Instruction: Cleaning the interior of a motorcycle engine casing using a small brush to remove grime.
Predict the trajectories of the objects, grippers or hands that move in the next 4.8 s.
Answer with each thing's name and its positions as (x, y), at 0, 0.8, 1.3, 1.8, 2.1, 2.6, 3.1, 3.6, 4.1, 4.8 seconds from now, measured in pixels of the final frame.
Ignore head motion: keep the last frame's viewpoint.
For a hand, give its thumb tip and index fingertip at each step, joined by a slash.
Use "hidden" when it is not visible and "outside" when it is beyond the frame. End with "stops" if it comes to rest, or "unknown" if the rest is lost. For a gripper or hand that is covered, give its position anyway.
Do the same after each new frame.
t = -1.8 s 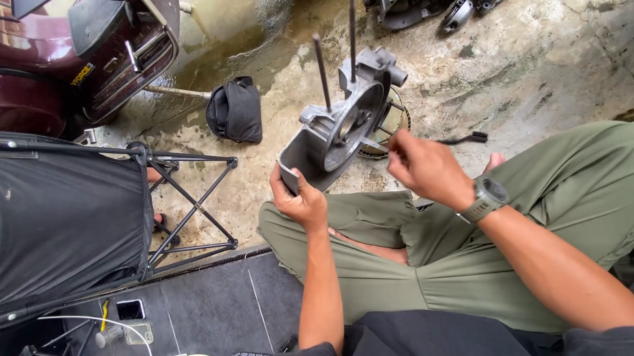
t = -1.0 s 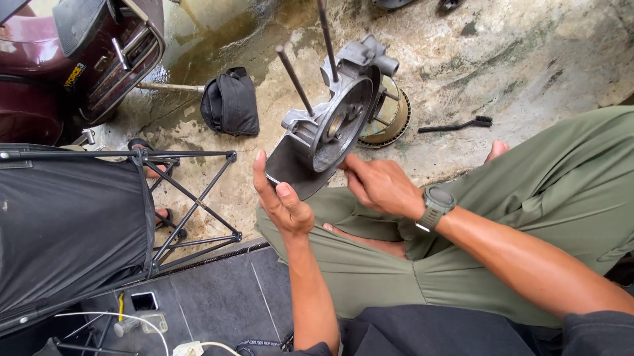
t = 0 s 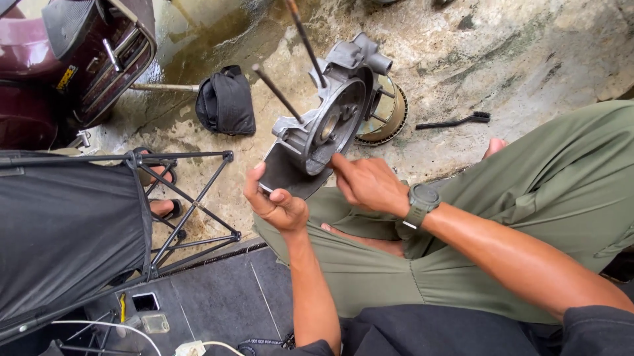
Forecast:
grey metal engine casing with studs: (328, 119) (320, 121) (320, 129) (331, 119) (329, 117) (321, 114) (343, 103) (352, 90) (373, 81) (379, 76)
small thin metal cleaning tool: (323, 163) (329, 161) (332, 162) (340, 151) (354, 146) (419, 63) (426, 56) (438, 38) (458, 10) outside
left hand: (277, 194)/(262, 166) (268, 205)/(257, 175) (275, 215)/(269, 174) (290, 202)/(289, 176) (279, 198)/(285, 174) (269, 196)/(273, 172) (281, 184)/(288, 163) (293, 173)/(305, 151) (305, 166)/(312, 139) (313, 161)/(314, 134)
right hand: (344, 171)/(340, 167) (345, 170)/(346, 167) (350, 168)/(350, 164) (356, 158)/(356, 155) (368, 150)/(366, 144) (406, 75)/(412, 79) (423, 71)/(428, 75) (460, 26)/(459, 47) (455, 26)/(434, 48) (454, 4)/(457, 42)

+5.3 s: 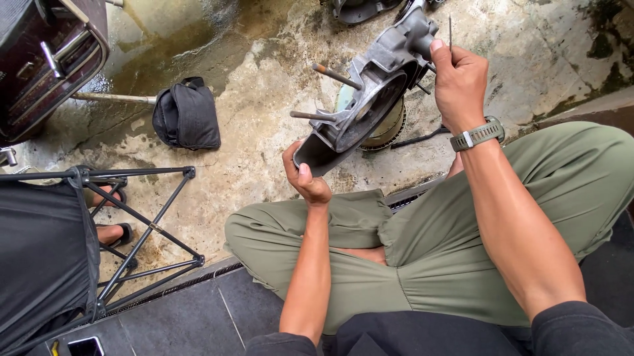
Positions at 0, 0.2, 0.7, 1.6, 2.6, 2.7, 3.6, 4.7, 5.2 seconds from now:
small thin metal cleaning tool: (451, 35) (446, 31) (404, 82) (352, 144) (360, 141) (350, 144) hidden hidden (355, 145)
left hand: (304, 169)/(302, 142) (296, 167)/(301, 143) (295, 160)/(299, 141) (322, 151)/(307, 141) (324, 152)/(307, 143) (324, 150)/(307, 143) (326, 153)/(307, 144) stops
right hand: (437, 43)/(438, 76) (433, 43)/(433, 75) (424, 97)/(422, 86) (362, 153)/(365, 147) (365, 151)/(363, 145) (362, 152)/(361, 146) (359, 155)/(356, 150) (357, 159)/(354, 153) (360, 154)/(354, 150)

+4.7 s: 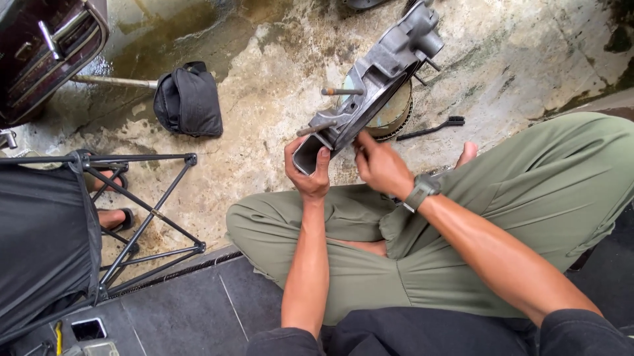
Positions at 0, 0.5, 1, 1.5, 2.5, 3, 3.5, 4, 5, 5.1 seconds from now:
right hand: (361, 151)/(357, 146) (364, 146)/(358, 143) (364, 148)/(359, 145) (363, 147)/(360, 143) (366, 147)/(364, 142) (365, 146)/(362, 142) (366, 145)/(364, 141) (368, 145)/(367, 139) (370, 142)/(368, 135) (371, 140)/(370, 134)

